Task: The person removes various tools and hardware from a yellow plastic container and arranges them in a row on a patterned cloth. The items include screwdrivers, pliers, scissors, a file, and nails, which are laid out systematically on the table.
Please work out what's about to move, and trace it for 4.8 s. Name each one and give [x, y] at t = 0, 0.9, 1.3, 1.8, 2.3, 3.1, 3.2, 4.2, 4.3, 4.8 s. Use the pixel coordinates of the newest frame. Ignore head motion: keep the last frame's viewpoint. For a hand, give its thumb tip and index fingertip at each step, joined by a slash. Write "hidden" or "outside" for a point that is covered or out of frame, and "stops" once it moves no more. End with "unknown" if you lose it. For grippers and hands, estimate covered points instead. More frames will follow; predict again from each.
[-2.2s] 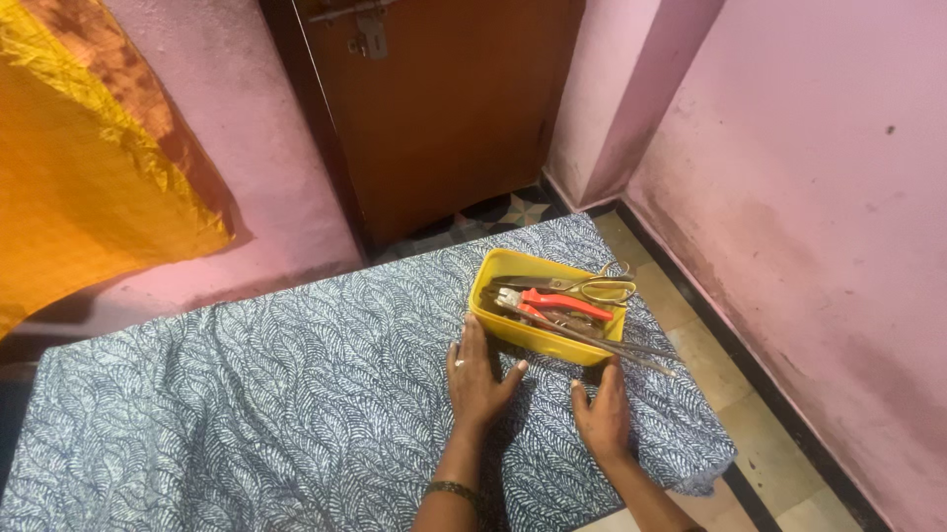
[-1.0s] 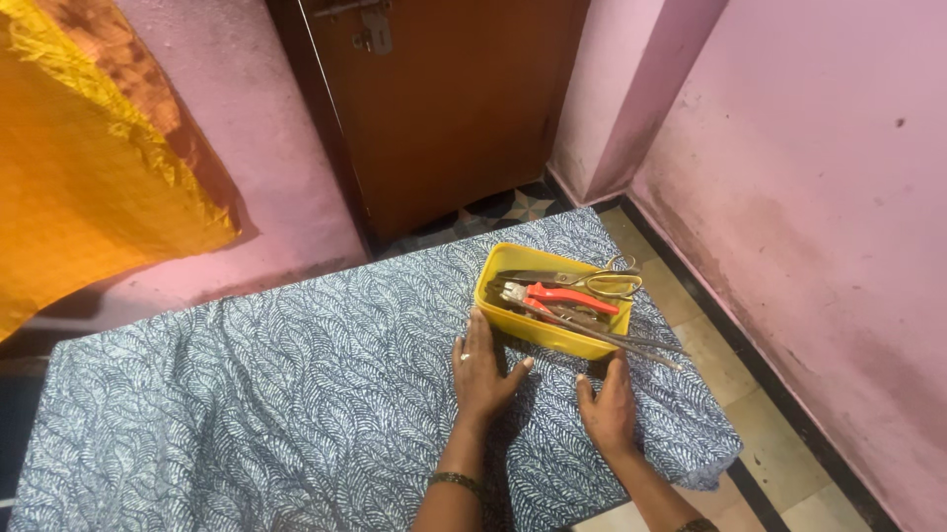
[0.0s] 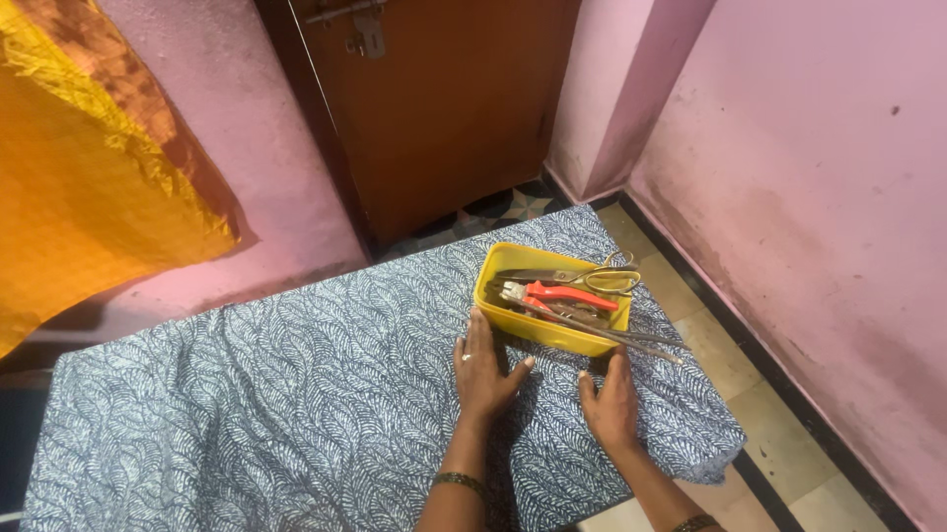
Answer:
thin metal rod file: [604, 334] [604, 334] [604, 334] [604, 334] [604, 334] [604, 334] [604, 334] [582, 357] [582, 363] [525, 371]
left hand: [533, 360]/[476, 310] [522, 366]/[502, 313] [529, 374]/[514, 316] [531, 366]/[503, 319] [550, 346]/[521, 322] [553, 360]/[518, 344] [553, 359]/[518, 342] [560, 361]/[549, 344] [564, 360]/[557, 346] [530, 372]/[536, 358]
right hand: [582, 375]/[620, 342] [542, 396]/[579, 354] [567, 338]/[560, 315] [569, 305]/[564, 290] [559, 263]/[553, 257] [547, 275]/[533, 267] [546, 274]/[534, 267] [542, 318]/[542, 316] [538, 308]/[535, 311] [516, 313]/[507, 314]

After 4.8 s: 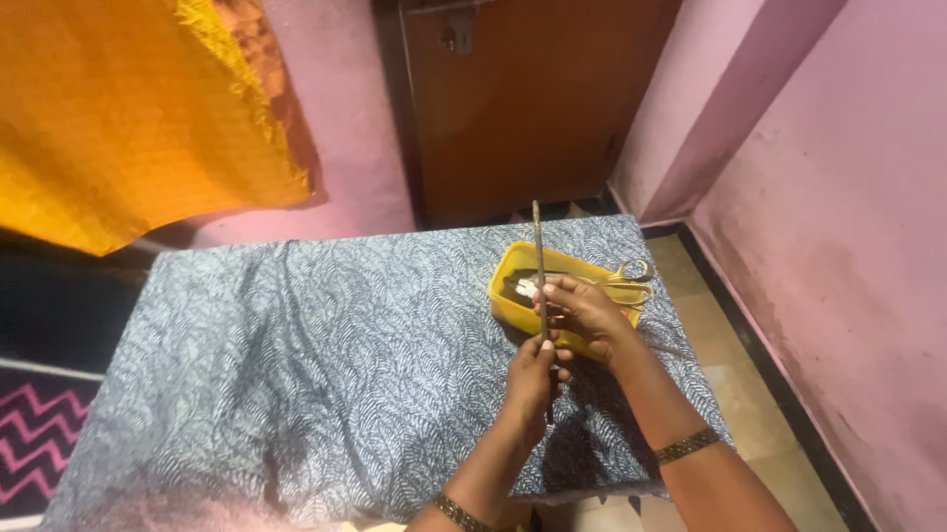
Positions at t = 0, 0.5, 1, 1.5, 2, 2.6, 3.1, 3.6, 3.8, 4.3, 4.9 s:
thin metal rod file: [543, 312] [445, 329] [347, 339] [313, 350] [312, 351] [319, 355] stops
left hand: [549, 344]/[557, 335] [465, 366]/[473, 358] [374, 383]/[370, 374] [328, 385]/[330, 372] [325, 389]/[324, 379] [326, 389]/[320, 375] [342, 357]/[326, 326] [404, 339]/[378, 305] [436, 331]/[410, 297] [508, 318]/[497, 277] [554, 327]/[552, 291]
right hand: [547, 288]/[539, 289] [457, 326]/[454, 309] [365, 338]/[372, 320] [337, 338]/[345, 323] [328, 346]/[340, 330] [335, 349]/[342, 324] [361, 333]/[363, 314] [421, 318]/[422, 299] [453, 310]/[455, 291] [537, 290]/[538, 275] [590, 330]/[592, 319]

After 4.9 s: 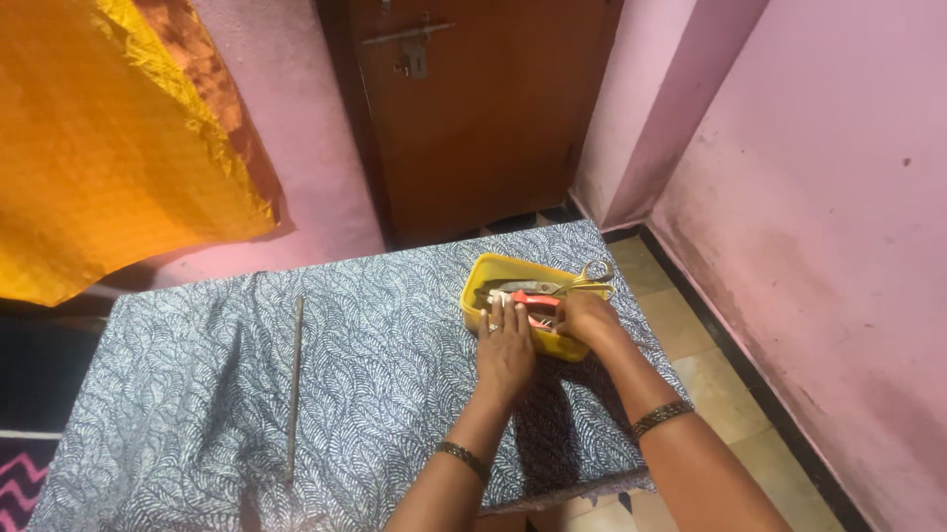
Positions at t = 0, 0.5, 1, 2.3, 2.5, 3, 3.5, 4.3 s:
thin metal rod file: [294, 387] [294, 387] [294, 387] [294, 387] [294, 387] [294, 387] [294, 387] [305, 366]
long green-handled screwdriver: [553, 324] [573, 318] [566, 292] [335, 352] [329, 363] [299, 368] [296, 375] [290, 371]
left hand: [522, 333]/[518, 298] [519, 336]/[515, 301] [496, 312]/[488, 280] [358, 402]/[347, 399] [349, 413]/[334, 408] [335, 428]/[317, 418] [339, 428]/[319, 418] [301, 395]/[300, 390]
right hand: [559, 333]/[560, 322] [564, 320]/[567, 316] [554, 303]/[555, 288] [348, 377]/[348, 369] [342, 384]/[342, 379] [327, 387]/[332, 386] [326, 388]/[340, 382] [302, 386]/[297, 377]

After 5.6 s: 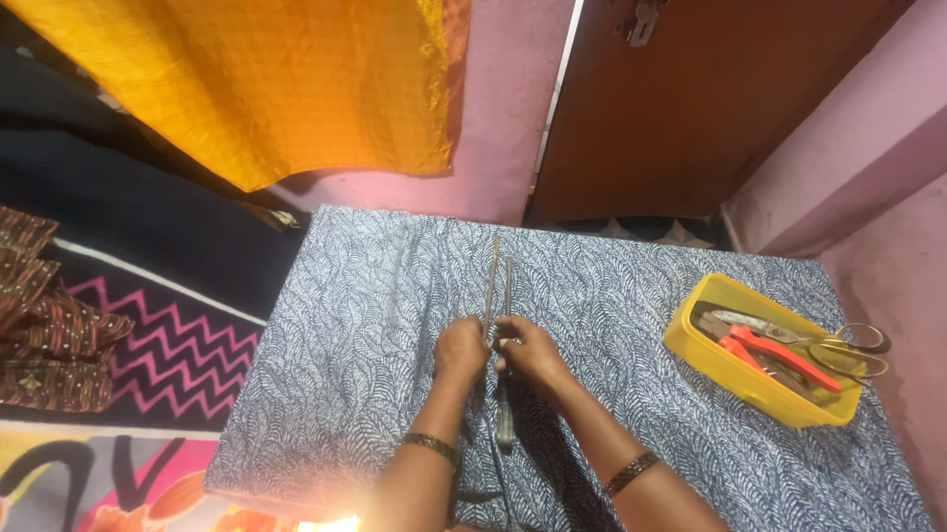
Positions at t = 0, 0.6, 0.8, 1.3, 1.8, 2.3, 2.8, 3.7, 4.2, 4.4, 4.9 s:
thin metal rod file: [488, 315] [488, 317] [489, 317] [503, 319] [504, 324] [505, 324] [506, 329] [506, 348] [509, 359] stops
long green-handled screwdriver: [506, 350] [507, 352] [507, 351] [515, 352] [507, 321] [490, 311] [488, 309] [497, 313] stops
left hand: [482, 339]/[478, 334] [484, 355]/[476, 342] [485, 354]/[478, 343] [497, 346]/[493, 341] [495, 329]/[490, 328] [493, 329]/[487, 321] [488, 325]/[483, 315] [507, 339]/[483, 324] [500, 348]/[480, 337] [498, 349]/[480, 338] [470, 360]/[465, 341]
right hand: [503, 344]/[500, 325] [495, 366]/[511, 337] [495, 372]/[514, 343] [513, 371]/[515, 351] [503, 350]/[507, 328] [502, 345]/[511, 317] [503, 369]/[513, 337] [500, 397]/[513, 364] [498, 397]/[510, 360] [502, 397]/[511, 364] [505, 394]/[522, 363]

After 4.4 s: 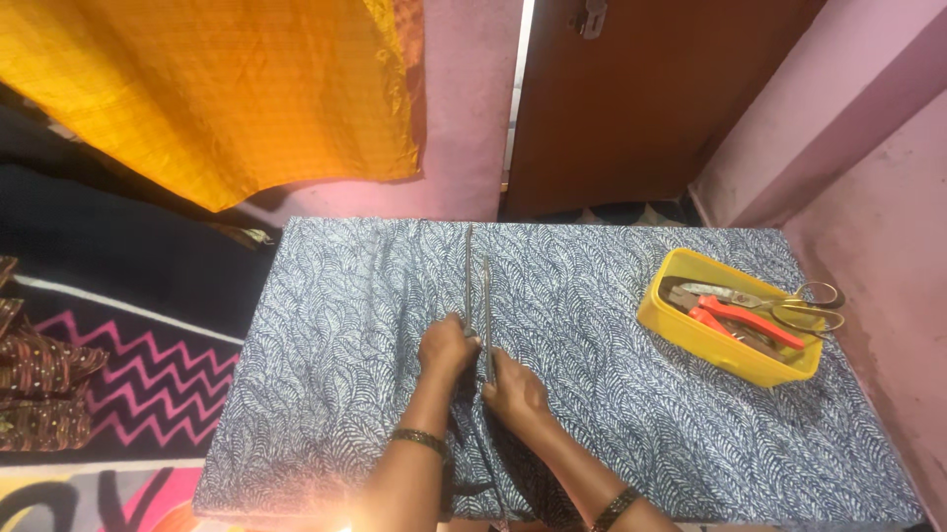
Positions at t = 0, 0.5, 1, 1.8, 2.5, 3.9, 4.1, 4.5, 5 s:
brass-handled scissors: [761, 301] [761, 301] [761, 301] [761, 301] [761, 301] [773, 286] [772, 278] [641, 304] [535, 361]
left hand: [479, 340]/[460, 331] [453, 354]/[446, 336] [438, 366]/[433, 338] [507, 338]/[496, 303] [657, 310]/[634, 277] [788, 331]/[762, 308] [787, 309]/[763, 303] [639, 333]/[636, 324] [537, 400]/[531, 386]
right hand: [487, 386]/[493, 353] [490, 383]/[504, 351] [463, 449]/[459, 448] [540, 351]/[543, 314] [661, 314]/[666, 275] [816, 304]/[817, 281] [812, 306]/[817, 279] [679, 341]/[676, 316] [555, 404]/[559, 389]

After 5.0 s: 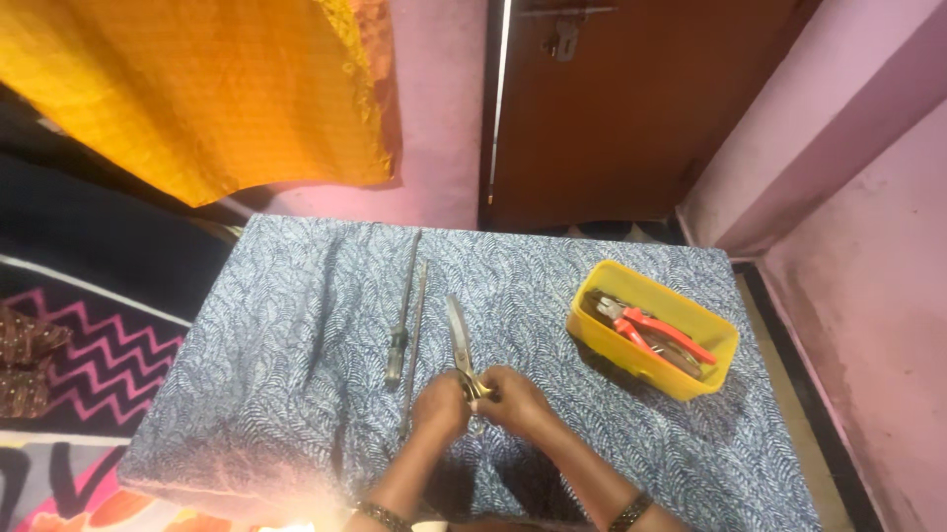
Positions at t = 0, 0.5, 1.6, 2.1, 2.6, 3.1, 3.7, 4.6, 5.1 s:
brass-handled scissors: [463, 364] [446, 367] stops
red-handled pliers: [642, 325] [642, 325] [636, 319] [666, 294] [567, 314] [493, 349] [493, 346] [493, 341] [496, 349]
left hand: [464, 402]/[461, 389] [442, 403]/[440, 392] [613, 344]/[619, 323] [628, 336]/[626, 316] [576, 340]/[550, 326] [488, 367]/[481, 368] [485, 360]/[474, 357] [488, 356]/[474, 345] [607, 357]/[580, 331]
right hand: [474, 406]/[482, 392] [455, 415]/[462, 397] [653, 336]/[656, 321] [687, 311]/[686, 302] [582, 334]/[579, 322] [507, 375]/[511, 363] [501, 368]/[509, 359] [507, 362]/[515, 338] [628, 304]/[633, 284]

